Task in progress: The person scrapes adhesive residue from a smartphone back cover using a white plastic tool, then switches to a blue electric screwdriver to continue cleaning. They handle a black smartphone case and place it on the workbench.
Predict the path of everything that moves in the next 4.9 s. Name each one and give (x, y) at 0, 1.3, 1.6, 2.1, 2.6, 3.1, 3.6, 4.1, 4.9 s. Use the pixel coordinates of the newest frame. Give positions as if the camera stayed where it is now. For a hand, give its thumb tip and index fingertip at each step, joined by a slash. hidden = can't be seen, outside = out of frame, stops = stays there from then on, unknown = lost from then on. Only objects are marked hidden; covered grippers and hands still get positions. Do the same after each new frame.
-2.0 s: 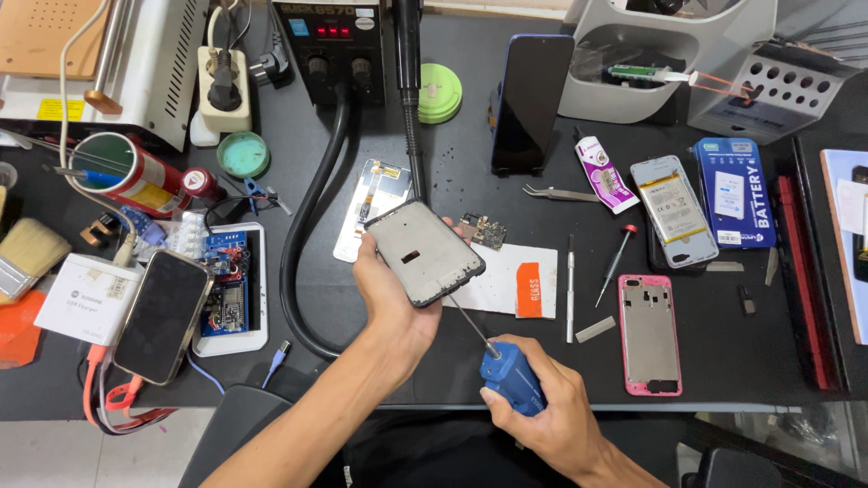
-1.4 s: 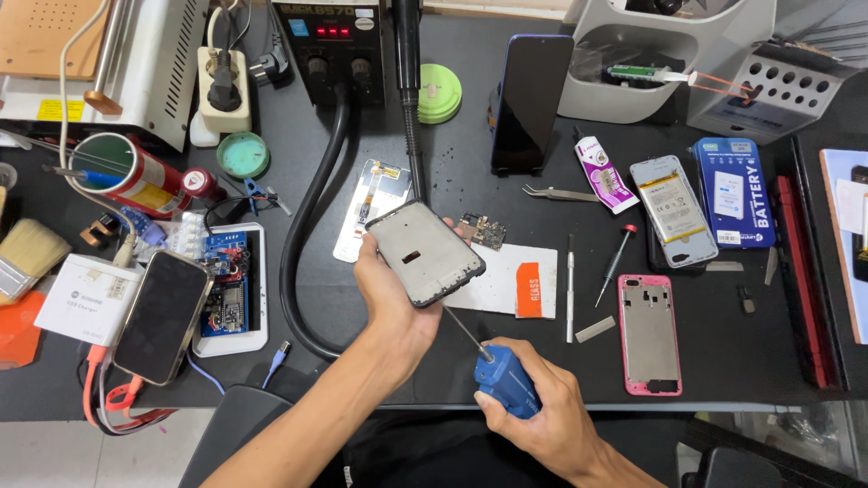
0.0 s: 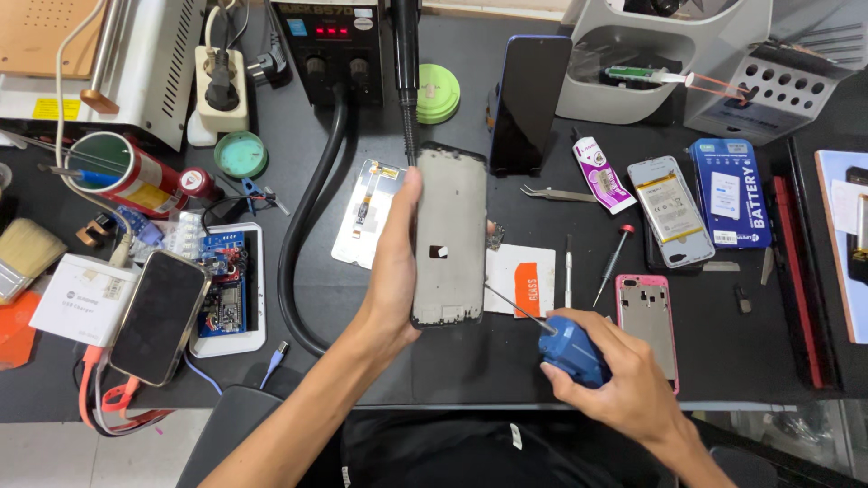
grey phone frame with black rim: (449, 236) (470, 260) (468, 258) (464, 255) (464, 254) (472, 254) (485, 274) (479, 281) (464, 280)
blue electric screwdriver: (576, 354) (595, 355) (595, 357) (594, 364) (592, 373) (684, 316) (713, 322) (739, 343) (739, 343)
left hand: (412, 171)/(479, 195) (463, 196)/(505, 232) (459, 194)/(502, 227) (453, 190)/(498, 218) (450, 191)/(496, 218) (426, 189)/(505, 210) (418, 210)/(517, 227) (495, 262)/(492, 231) (480, 265)/(466, 233)
right hand: (549, 371)/(558, 318) (569, 374)/(579, 319) (568, 377)/(575, 323) (568, 381)/(571, 326) (566, 392)/(567, 335) (649, 315)/(690, 288) (684, 321)/(723, 298) (617, 328)/(586, 304) (544, 325)/(523, 313)

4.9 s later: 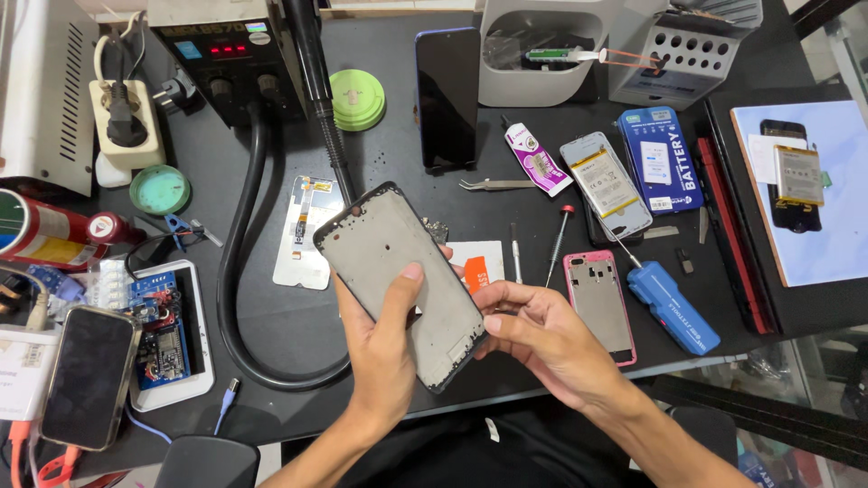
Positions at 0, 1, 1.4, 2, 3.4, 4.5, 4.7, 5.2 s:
right hand: (490, 318)/(470, 309) (487, 300)/(480, 311) (489, 310)/(470, 301) (485, 296)/(481, 315) (494, 322)/(483, 309) (487, 308)/(478, 304) (486, 309)/(474, 302) (479, 296)/(468, 305)

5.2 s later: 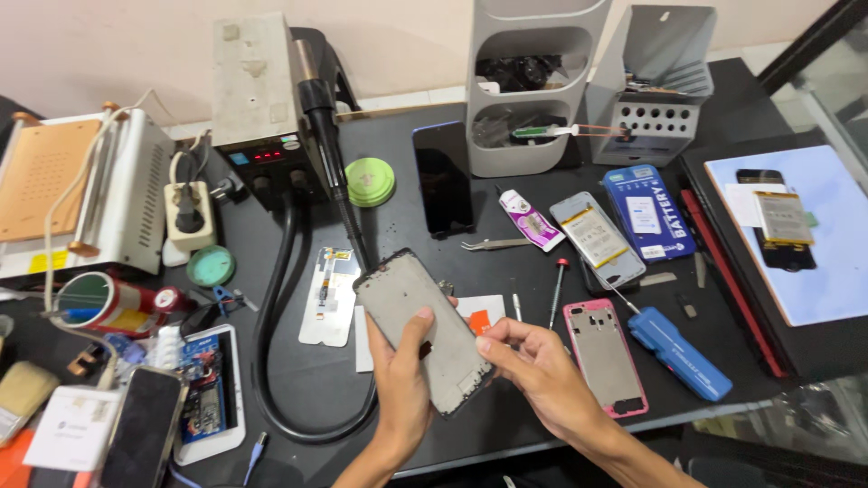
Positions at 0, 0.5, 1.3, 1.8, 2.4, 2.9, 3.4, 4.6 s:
left hand: (422, 312)/(414, 285) (415, 311)/(407, 286) (410, 314)/(403, 290) (412, 320)/(397, 291) (420, 320)/(401, 282) (421, 320)/(382, 278) stops
right hand: (486, 348)/(477, 356) (476, 339)/(463, 346) (473, 326)/(471, 351) (468, 352)/(473, 357) (470, 361)/(471, 362) (470, 371)/(466, 367) (470, 365)/(462, 361) (459, 352)/(460, 355)

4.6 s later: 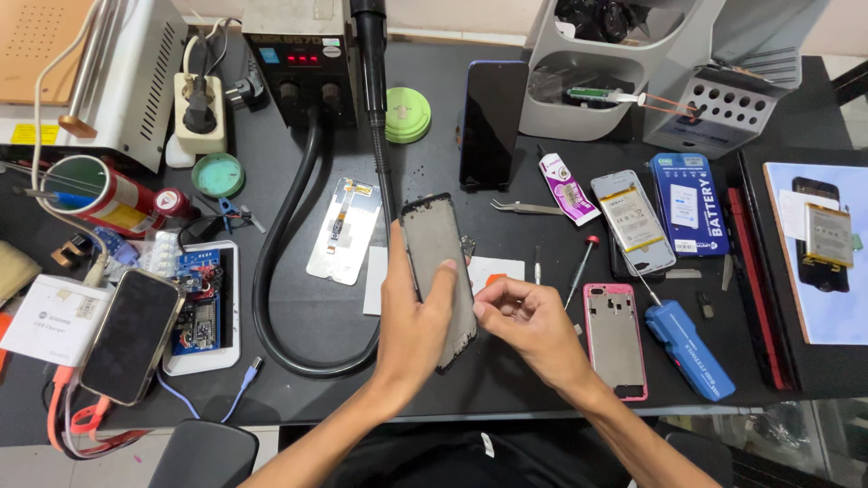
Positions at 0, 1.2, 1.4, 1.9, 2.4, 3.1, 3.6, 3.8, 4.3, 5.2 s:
grey phone frame with black rim: (439, 278) (436, 277) (410, 252) (322, 222) (338, 229) (354, 220) (339, 224) (336, 223) (344, 221) (349, 226)
small phone circuit board: (467, 245) (467, 245) (467, 245) (467, 245) (447, 244) (388, 216) (362, 207) (343, 203) stops
light blue phone body with yellow-edged battery: (633, 222) (633, 222) (633, 222) (633, 222) (633, 222) (633, 222) (633, 222) (633, 222) (633, 222) (620, 210)
left hand: (446, 264)/(409, 214) (439, 259)/(420, 218) (414, 236)/(396, 192) (333, 212)/(321, 180) (349, 219)/(321, 181) (383, 238)/(326, 177) (372, 241)/(313, 181) (367, 249)/(307, 186) (364, 243)/(312, 184) (414, 240)/(405, 195)
right hand: (475, 310)/(475, 313) (480, 297)/(476, 306) (509, 277)/(507, 289) (477, 275)/(482, 241) (453, 269)/(463, 223) (392, 247)/(403, 196) (371, 236)/(375, 189) (362, 225)/(346, 190) (436, 238)/(443, 188) (632, 202)/(659, 178)

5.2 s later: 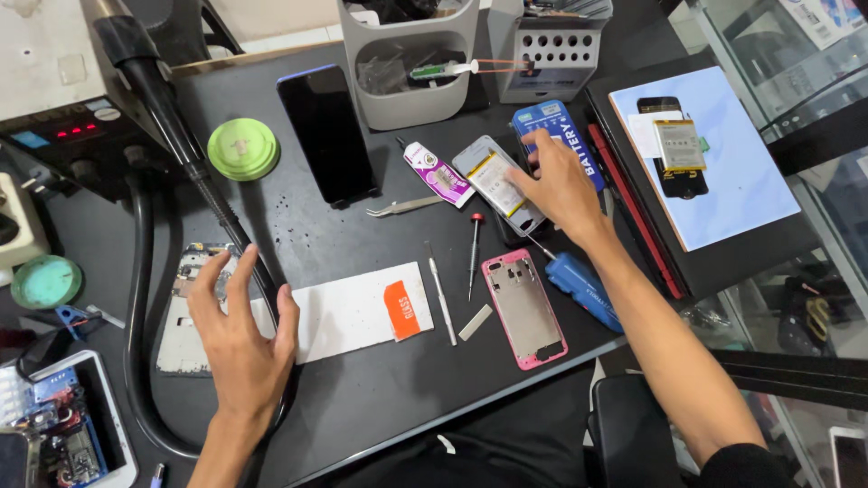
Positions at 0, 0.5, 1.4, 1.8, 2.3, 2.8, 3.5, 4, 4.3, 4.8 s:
blue electric screwdriver: (580, 289) (580, 289) (580, 289) (580, 289) (580, 289) (580, 289) (580, 289) (580, 289) (576, 283) (642, 264)
light blue phone body with yellow-edged battery: (499, 184) (508, 167) (372, 283) (173, 317) (180, 300) (147, 315) hidden hidden hidden hidden
pink phone back cover: (525, 309) (525, 309) (520, 303) (518, 303) (480, 317) (231, 308) (211, 291) (203, 293) (194, 301) (194, 301)
left hand: (283, 293)/(250, 253) (445, 307)/(443, 281) (357, 291)/(355, 260) (151, 327)/(117, 289) (162, 311)/(126, 279) (187, 320)/(173, 284) (229, 330)/(169, 269) (232, 313)/(179, 266) (275, 307)/(252, 268) (497, 271)/(494, 252)
right hand: (508, 173)/(526, 142) (491, 192)/(521, 132) (506, 318)/(529, 260) (499, 333)/(523, 263) (456, 359)/(480, 271) (192, 358)/(198, 275) (219, 328)/(218, 287) (464, 302)/(460, 257) (560, 308)/(584, 246) (630, 271)/(659, 237)

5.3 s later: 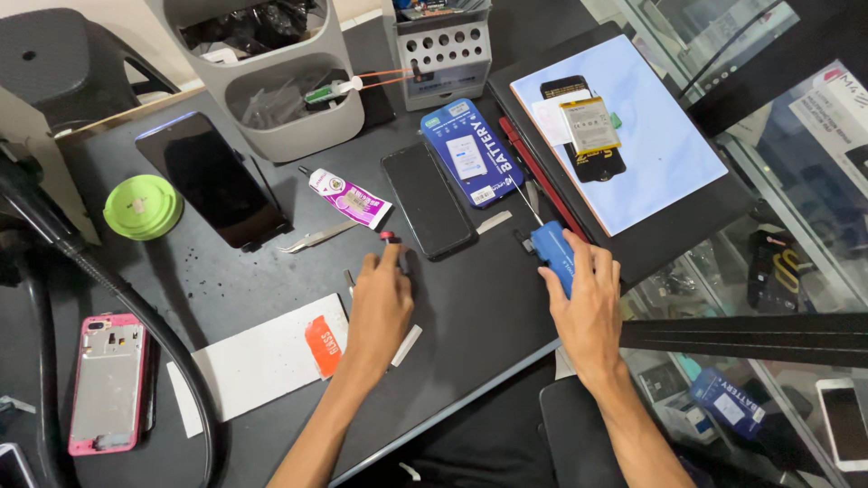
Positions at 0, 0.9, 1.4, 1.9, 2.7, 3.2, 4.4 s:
blue electric screwdriver: (562, 260) (535, 274) stops
small red-capped screwdriver: (395, 253) (500, 254) (470, 233) (485, 237) (510, 244) hidden hidden
black smartphone screen: (429, 201) (429, 201) (429, 201) (419, 199) (420, 194) (401, 220) (409, 237)
dark smartphone case: hidden hidden hidden hidden hidden (412, 207) (473, 175)
left hand: (398, 275)/(401, 245) (424, 305)/(423, 280) (403, 312)/(402, 290) (390, 298)/(390, 279) (405, 263)/(378, 223) (395, 224)/(390, 212) (369, 227)/(397, 225)
right hand: (541, 270)/(566, 232) (494, 260)/(514, 259) (435, 248)/(467, 216) (423, 226)/(447, 186) (407, 246)/(440, 192) (422, 241)/(436, 212) (524, 184)/(454, 178)

